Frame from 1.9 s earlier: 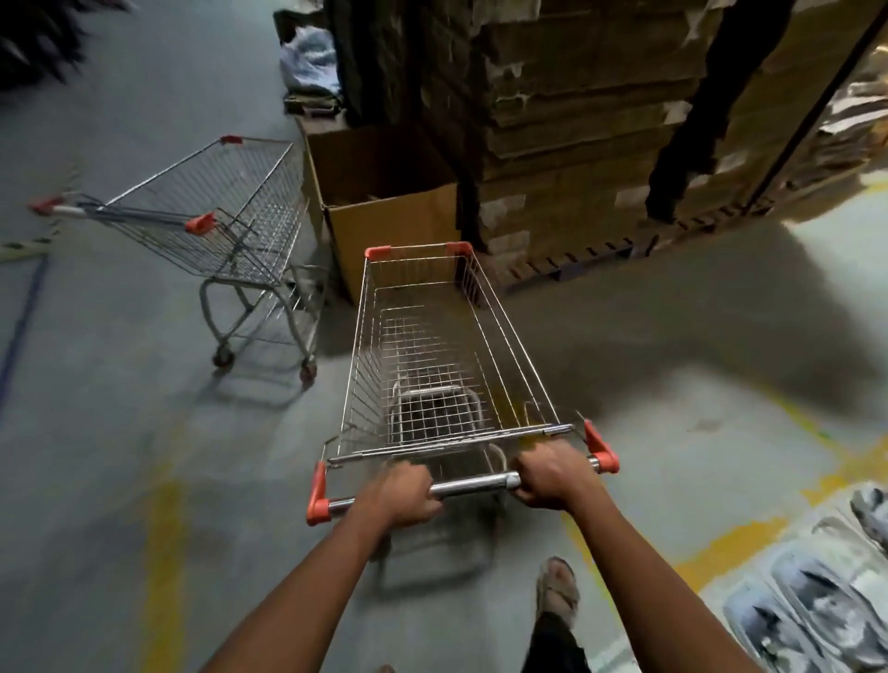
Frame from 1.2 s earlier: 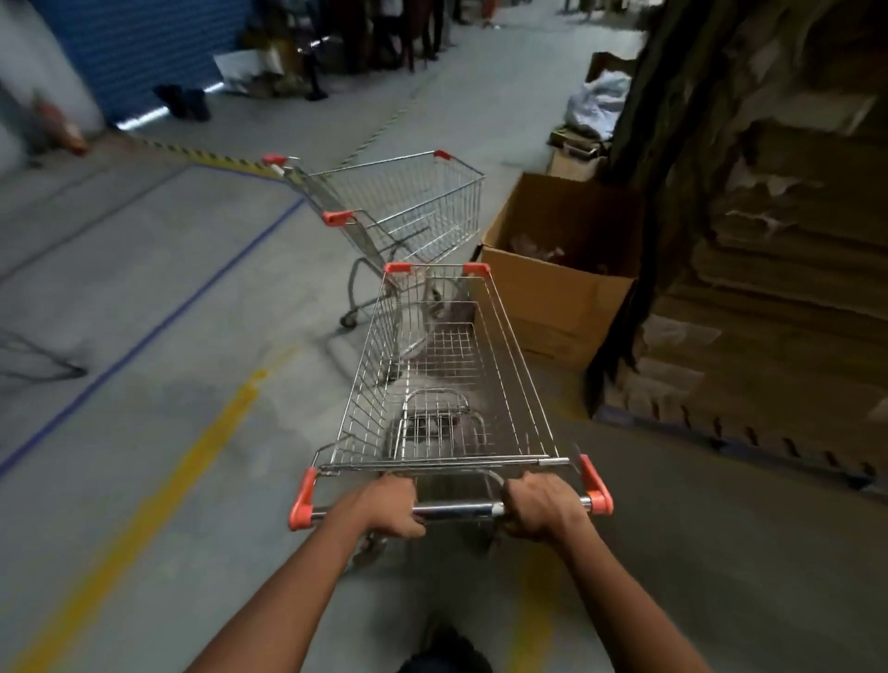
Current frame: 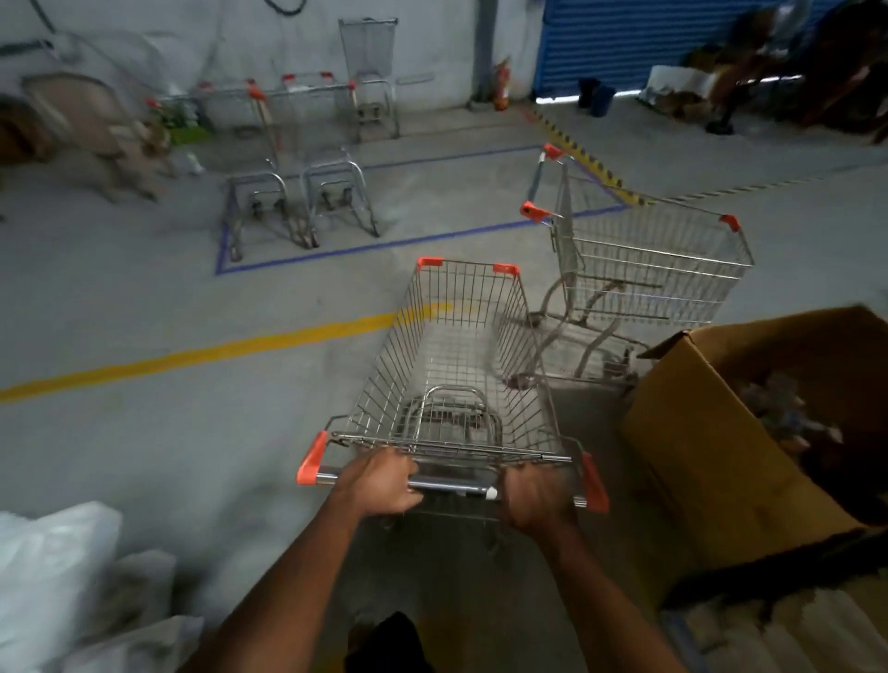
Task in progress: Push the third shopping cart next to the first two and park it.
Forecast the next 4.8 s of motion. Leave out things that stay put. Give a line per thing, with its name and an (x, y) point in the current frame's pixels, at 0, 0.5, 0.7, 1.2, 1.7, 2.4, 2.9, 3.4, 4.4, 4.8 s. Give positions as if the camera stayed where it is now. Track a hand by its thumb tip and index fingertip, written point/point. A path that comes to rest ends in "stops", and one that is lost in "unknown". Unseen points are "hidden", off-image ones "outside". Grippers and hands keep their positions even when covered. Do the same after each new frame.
metal shopping cart with red corners: (455, 382) (425, 309) (412, 272) (390, 210) (401, 152) (411, 96) (424, 72) (414, 57) (403, 48) (398, 49)
left hand: (416, 493)/(408, 484) (407, 411)/(395, 410) (386, 368)/(381, 365) (364, 287)/(355, 292) (379, 214)/(373, 219) (392, 149)/(387, 154) (410, 116)/(405, 122) (405, 96)/(400, 101) (395, 82)/(390, 87) (390, 83)/(385, 88)
right hand: (495, 491)/(513, 498) (463, 397)/(490, 404) (463, 352)/(479, 358) (434, 280)/(448, 286) (435, 208)/(447, 212) (438, 145)/(447, 149) (448, 111)/(455, 114) (439, 91)/(444, 93) (427, 81)/(433, 83) (421, 81)/(427, 84)

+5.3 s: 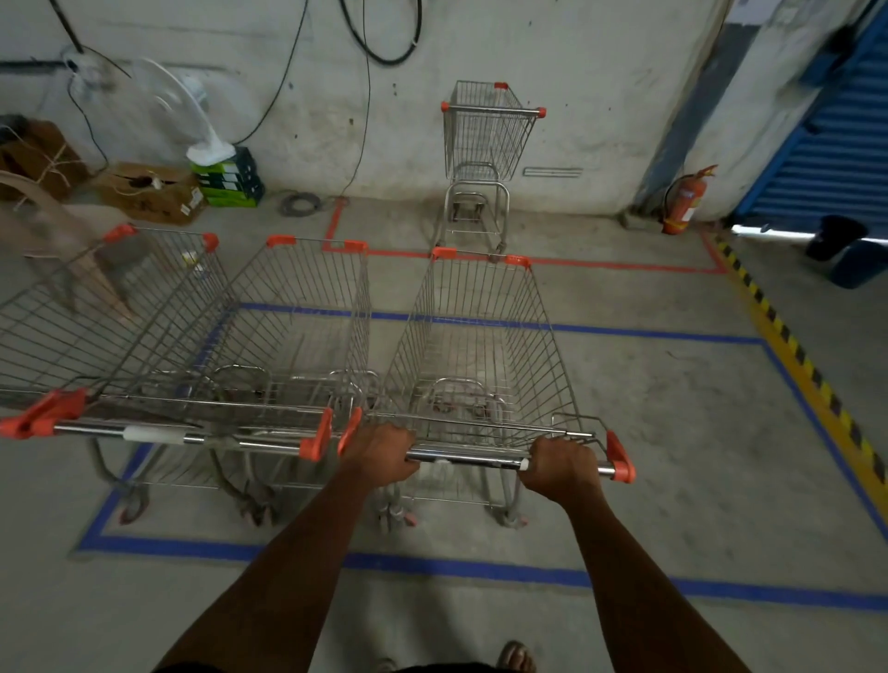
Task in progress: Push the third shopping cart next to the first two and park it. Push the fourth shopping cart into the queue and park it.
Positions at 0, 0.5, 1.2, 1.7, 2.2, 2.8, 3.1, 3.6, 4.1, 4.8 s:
metal shopping cart with red corners: (472, 361) (473, 362) (470, 362) (449, 385) stops
left hand: (419, 459)/(405, 450) (417, 460)/(403, 452) (429, 460)/(409, 451) (591, 502)/(594, 485) outside unknown
right hand: (527, 460)/(542, 460) (528, 466)/(544, 469) (542, 481)/(550, 469) (649, 551)/(659, 529) outside unknown

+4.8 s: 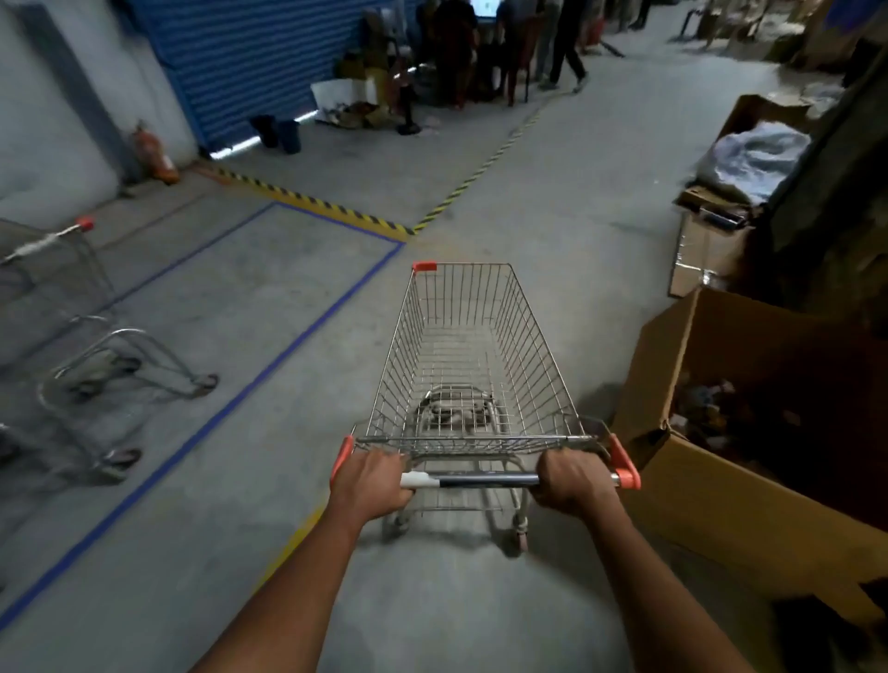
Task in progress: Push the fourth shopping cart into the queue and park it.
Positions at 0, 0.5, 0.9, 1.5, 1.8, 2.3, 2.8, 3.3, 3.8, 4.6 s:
metal shopping cart with red corners: (465, 375) (456, 360) (403, 324) (326, 268) (296, 242) (227, 227) (177, 215) (156, 205) (147, 206) (142, 213)
left hand: (406, 486)/(394, 480) (450, 479)/(428, 483) (435, 419)/(412, 427) (355, 319)/(341, 331) (321, 277)/(310, 288) (253, 249)/(243, 260) (190, 226)/(179, 236) (163, 205)/(152, 214) (149, 201)/(141, 211) (144, 207)/(134, 215)
right hand: (535, 477)/(550, 482) (548, 426)/(561, 427) (503, 355)/(513, 353) (411, 275)/(417, 273) (371, 244)/(378, 240) (320, 223)/(318, 213) (252, 201)/(255, 197) (226, 190)/(228, 183) (203, 178)/(208, 177) (196, 178)/(202, 177)

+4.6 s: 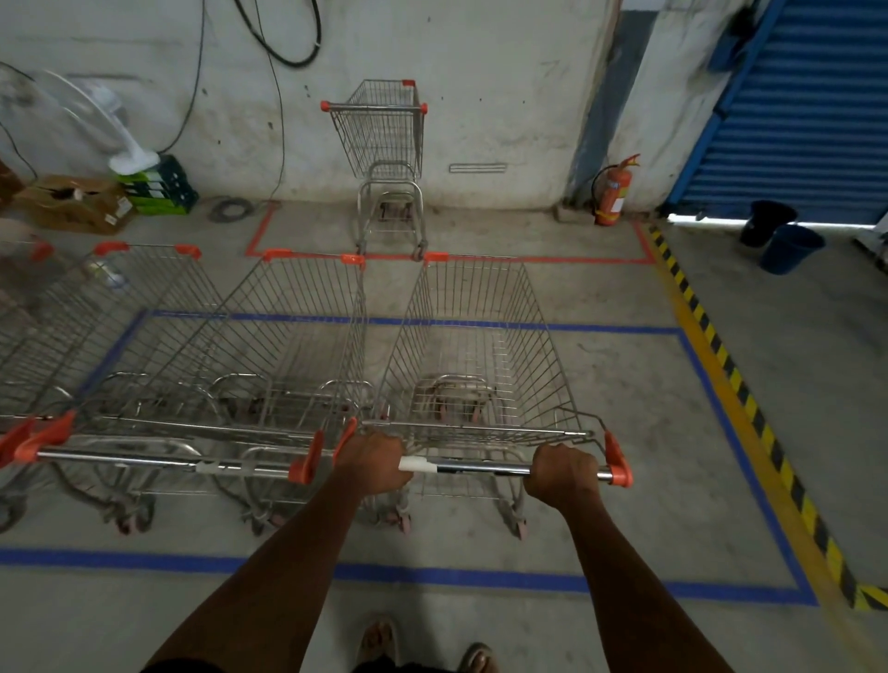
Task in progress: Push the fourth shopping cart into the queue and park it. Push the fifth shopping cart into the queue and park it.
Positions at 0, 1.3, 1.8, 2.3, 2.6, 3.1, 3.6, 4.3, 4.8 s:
metal shopping cart with red corners: (469, 365) (474, 369) (467, 371) (489, 364) stops
left hand: (410, 470)/(394, 461) (400, 475)/(397, 461) (396, 474)/(393, 462) (172, 532)/(183, 507) outside outside outside outside outside
right hand: (535, 467)/(547, 467) (497, 482)/(533, 476) (479, 443)/(488, 446) (292, 458)/(305, 453) outside/(6, 539) outside outside outside outside

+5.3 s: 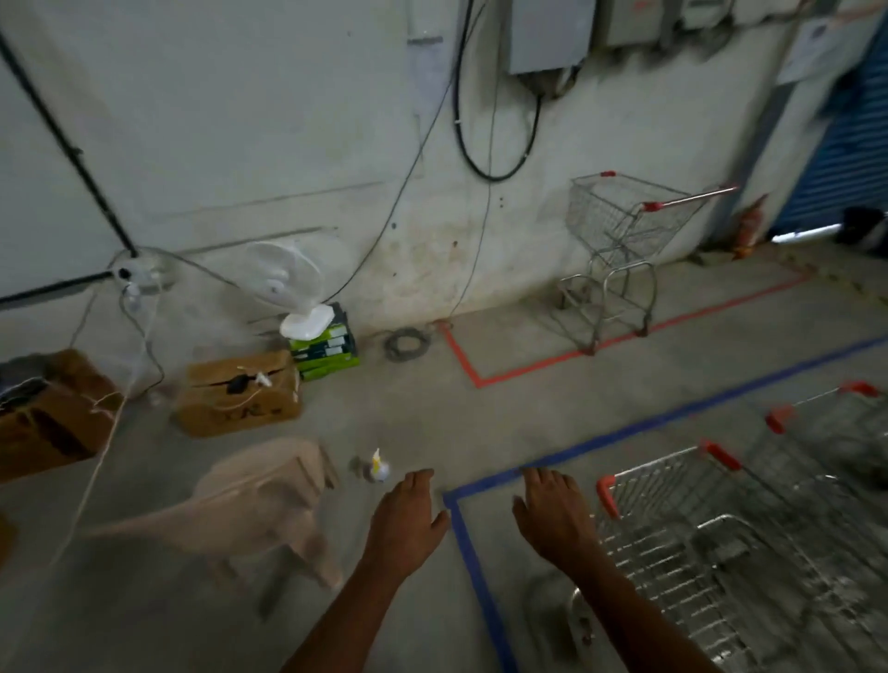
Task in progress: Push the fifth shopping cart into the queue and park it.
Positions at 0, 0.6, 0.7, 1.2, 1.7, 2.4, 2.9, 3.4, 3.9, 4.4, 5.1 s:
metal shopping cart with red corners: (631, 233) (631, 233) (631, 233) (631, 233) (631, 233) (627, 221) (628, 227) (651, 243) (679, 261) (703, 272) (735, 265)
left hand: (446, 510)/(428, 471) (517, 327)/(509, 315) (534, 310)/(527, 301) (610, 255)/(605, 249) (664, 202)/(660, 194) (686, 201)/(677, 205) (675, 212)/(666, 215) (671, 230)/(664, 231) (679, 248)/(672, 248) (678, 254)/(670, 256) (680, 240)/(684, 245)
right hand: (518, 508)/(527, 483) (563, 345)/(571, 334) (581, 336)/(590, 327) (621, 264)/(626, 258) (670, 213)/(675, 210) (705, 205)/(709, 202) (702, 215)/(708, 211) (699, 232)/(710, 235) (713, 252)/(724, 255) (713, 262)/(722, 266) (709, 251)/(718, 257)

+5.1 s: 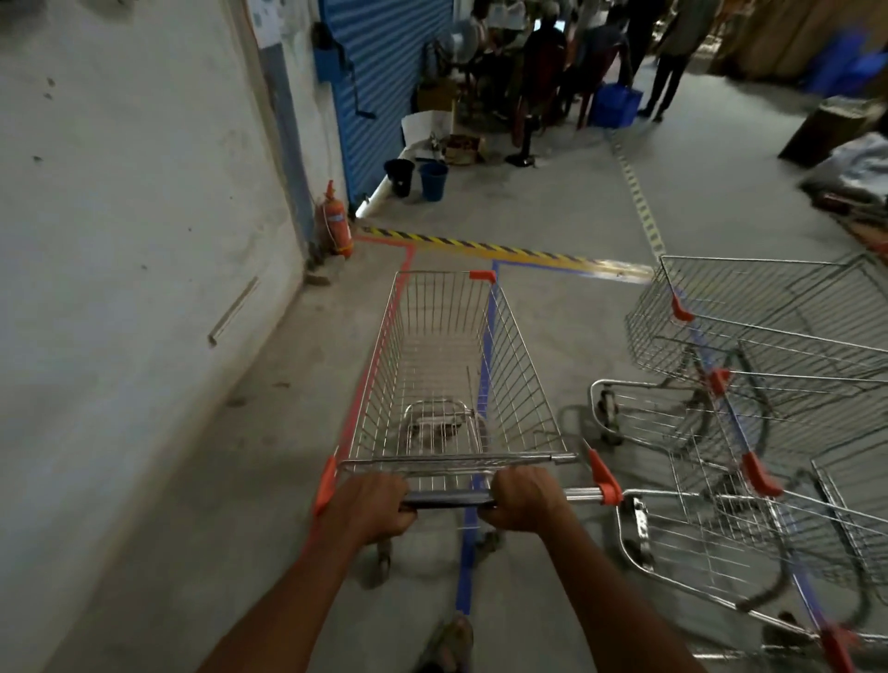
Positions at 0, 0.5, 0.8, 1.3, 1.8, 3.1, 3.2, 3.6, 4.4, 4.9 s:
metal shopping cart with red corners: (444, 384) (475, 314) (492, 286) (520, 241) (566, 205) (693, 174) (708, 174) (755, 183) (878, 212) outside
left hand: (413, 509)/(411, 483) (430, 370)/(425, 367) (449, 318)/(438, 319) (476, 251)/(474, 250) (514, 198)/(510, 201) (635, 154)/(634, 156) (648, 153)/(648, 155) (694, 154)/(692, 156) (811, 167)/(811, 171) outside
right hand: (481, 504)/(502, 505) (480, 376)/(497, 379) (498, 324)/(511, 329) (515, 255)/(526, 260) (546, 203)/(554, 210) (647, 161)/(656, 168) (660, 161)/(668, 167) (702, 162)/(709, 168) (812, 172)/(816, 179) outside

